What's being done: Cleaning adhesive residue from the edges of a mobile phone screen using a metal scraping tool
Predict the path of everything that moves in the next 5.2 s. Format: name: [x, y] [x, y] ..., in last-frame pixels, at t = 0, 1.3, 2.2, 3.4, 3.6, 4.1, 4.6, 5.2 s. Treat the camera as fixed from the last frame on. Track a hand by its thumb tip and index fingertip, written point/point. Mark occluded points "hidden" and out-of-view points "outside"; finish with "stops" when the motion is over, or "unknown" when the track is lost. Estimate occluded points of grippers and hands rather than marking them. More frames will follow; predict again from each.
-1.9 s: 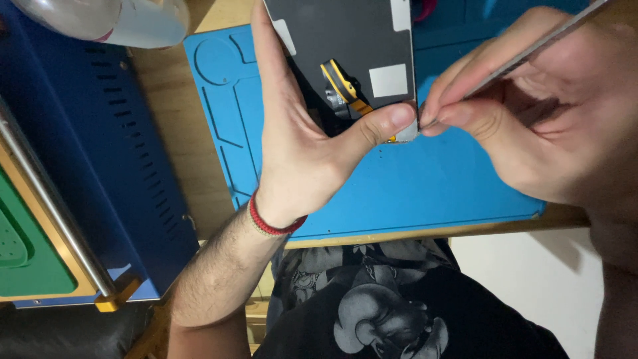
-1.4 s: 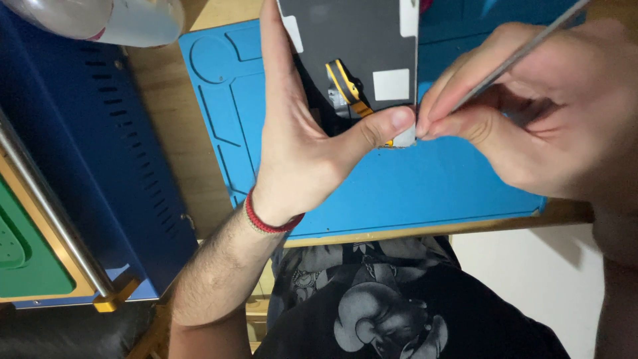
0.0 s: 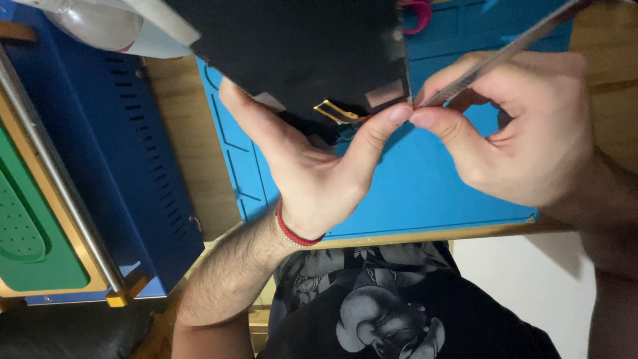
phone screen panel with orange flex cable: [299, 42] [192, 36] [183, 35] [277, 41] [275, 38] [282, 42] [277, 53] [292, 46]
metal scalpel: [493, 60] [484, 67] [502, 55] [430, 118] stops
left hand: [394, 111]/[241, 57] [339, 87]/[169, 79] [322, 80]/[172, 40] [386, 102]/[246, 50] [378, 94]/[246, 47] [396, 98]/[269, 53] [388, 95]/[270, 54] [382, 81]/[287, 56]
right hand: [412, 105]/[423, 103] [444, 101]/[445, 111] [435, 68]/[432, 63] [410, 110]/[423, 101] [410, 97]/[416, 94] [419, 66]/[434, 69] [432, 52]/[452, 59] [433, 40]/[438, 61]

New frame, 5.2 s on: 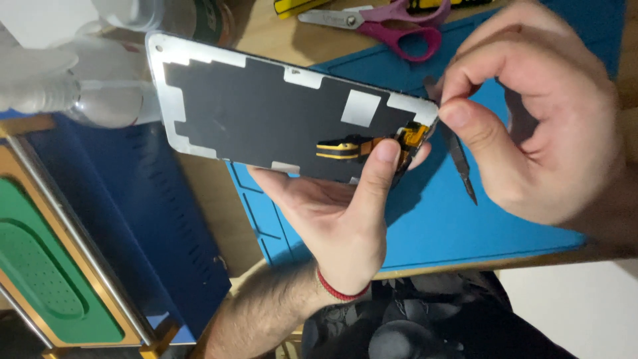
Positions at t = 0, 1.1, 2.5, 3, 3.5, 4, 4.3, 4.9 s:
phone screen panel with orange flex cable: [289, 113] [285, 111] [268, 130] [274, 128] [263, 121] [256, 127] [224, 136] [258, 186]
left hand: [387, 141]/[286, 118] [380, 155]/[296, 110] [390, 151]/[248, 127] [393, 144]/[263, 128] [377, 145]/[255, 120] [373, 146]/[256, 141] [345, 139]/[229, 124] [379, 168]/[226, 183]
right hand: [443, 91]/[452, 108] [426, 121]/[453, 102] [434, 126]/[440, 122] [435, 111]/[448, 121] [427, 139]/[436, 137] [415, 157]/[415, 152] [373, 228]/[374, 219] [432, 123]/[431, 128]

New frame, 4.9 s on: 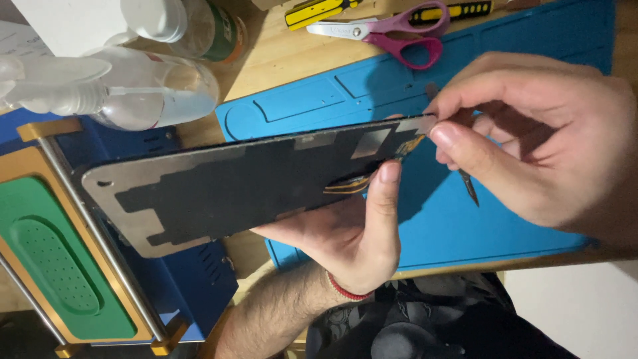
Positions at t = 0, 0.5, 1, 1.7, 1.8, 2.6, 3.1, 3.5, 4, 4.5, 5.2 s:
phone screen panel with orange flex cable: [269, 183] [269, 177] [276, 196] [266, 161] [269, 161] [272, 197] [271, 198] [244, 163] [280, 222] [410, 249] [230, 203]
left hand: [385, 167]/[239, 182] [386, 160]/[245, 164] [393, 163]/[265, 190] [377, 149]/[246, 146] [377, 148]/[253, 150] [391, 161]/[273, 176] [390, 163]/[265, 191] [369, 149]/[232, 149] [408, 169]/[341, 173] [442, 192]/[427, 147] [391, 143]/[365, 92]
right hand: [435, 123]/[435, 128] [439, 135]/[436, 133] [443, 142]/[440, 138] [437, 137]/[429, 139] [437, 137]/[429, 136] [433, 140]/[446, 140] [433, 146]/[440, 138] [437, 142]/[424, 128] [439, 125]/[455, 125] [434, 134]/[447, 129] [429, 160]/[439, 166]

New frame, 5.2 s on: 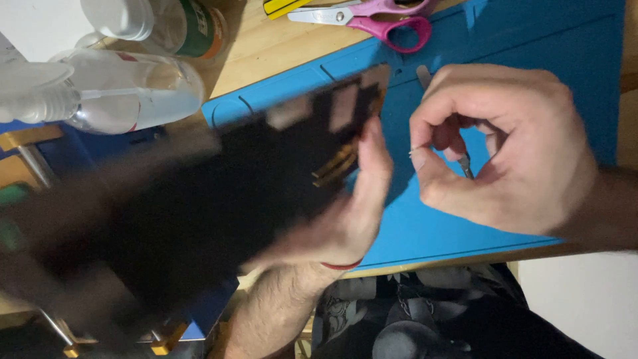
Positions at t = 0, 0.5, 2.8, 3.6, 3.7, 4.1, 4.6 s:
phone screen panel with orange flex cable: [214, 204] [227, 98] [263, 142] [230, 124] [232, 122] [248, 118] [237, 112]
left hand: [378, 135]/[348, 83] [337, 120]/[192, 87] [390, 134]/[273, 121] [341, 139]/[207, 116] [343, 140]/[204, 114] [356, 147]/[214, 106] [363, 144]/[216, 104]
right hand: [416, 152]/[425, 159] [459, 94]/[444, 120] [427, 138]/[426, 148] unknown

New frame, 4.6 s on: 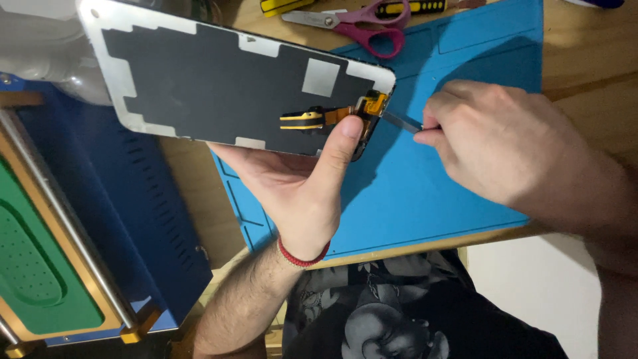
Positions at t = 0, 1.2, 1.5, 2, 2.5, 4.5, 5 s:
phone screen panel with orange flex cable: [239, 85] [269, 112] [281, 112] [338, 158] [442, 158] [406, 156] [397, 161]
metal scalpel: [424, 131] [482, 73] [473, 83] [559, 50] [551, 30] [492, 76] [486, 81]
left hand: [352, 119]/[215, 79] [355, 133]/[317, 95] [361, 135]/[331, 96] [407, 163]/[369, 154] [435, 184]/[404, 85] [415, 151]/[412, 105] [389, 141]/[409, 128]
right hand: [421, 135]/[448, 140] [454, 111]/[443, 102] [439, 108]/[456, 87] [463, 98]/[494, 77] [440, 95]/[460, 70] [461, 82]/[490, 63] unknown

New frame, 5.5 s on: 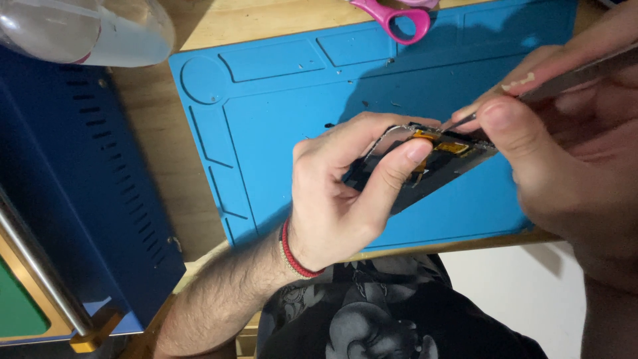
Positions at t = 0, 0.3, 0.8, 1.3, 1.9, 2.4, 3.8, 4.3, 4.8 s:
phone screen panel with orange flex cable: [419, 165] [413, 166] [416, 166] [414, 171] [409, 171] [414, 185] [405, 176] [405, 176] [400, 175]
metal scalpel: [548, 89] [542, 93] [536, 98] [537, 111] [530, 117] [559, 94] [524, 93] [518, 98] [515, 100]
left hand: [423, 144]/[431, 135] [416, 142]/[423, 129] [419, 141]/[423, 131] [410, 142]/[418, 131] [409, 140]/[413, 136] [430, 163]/[425, 172] [422, 161]/[404, 177] [423, 159]/[407, 176] [417, 157]/[390, 178]

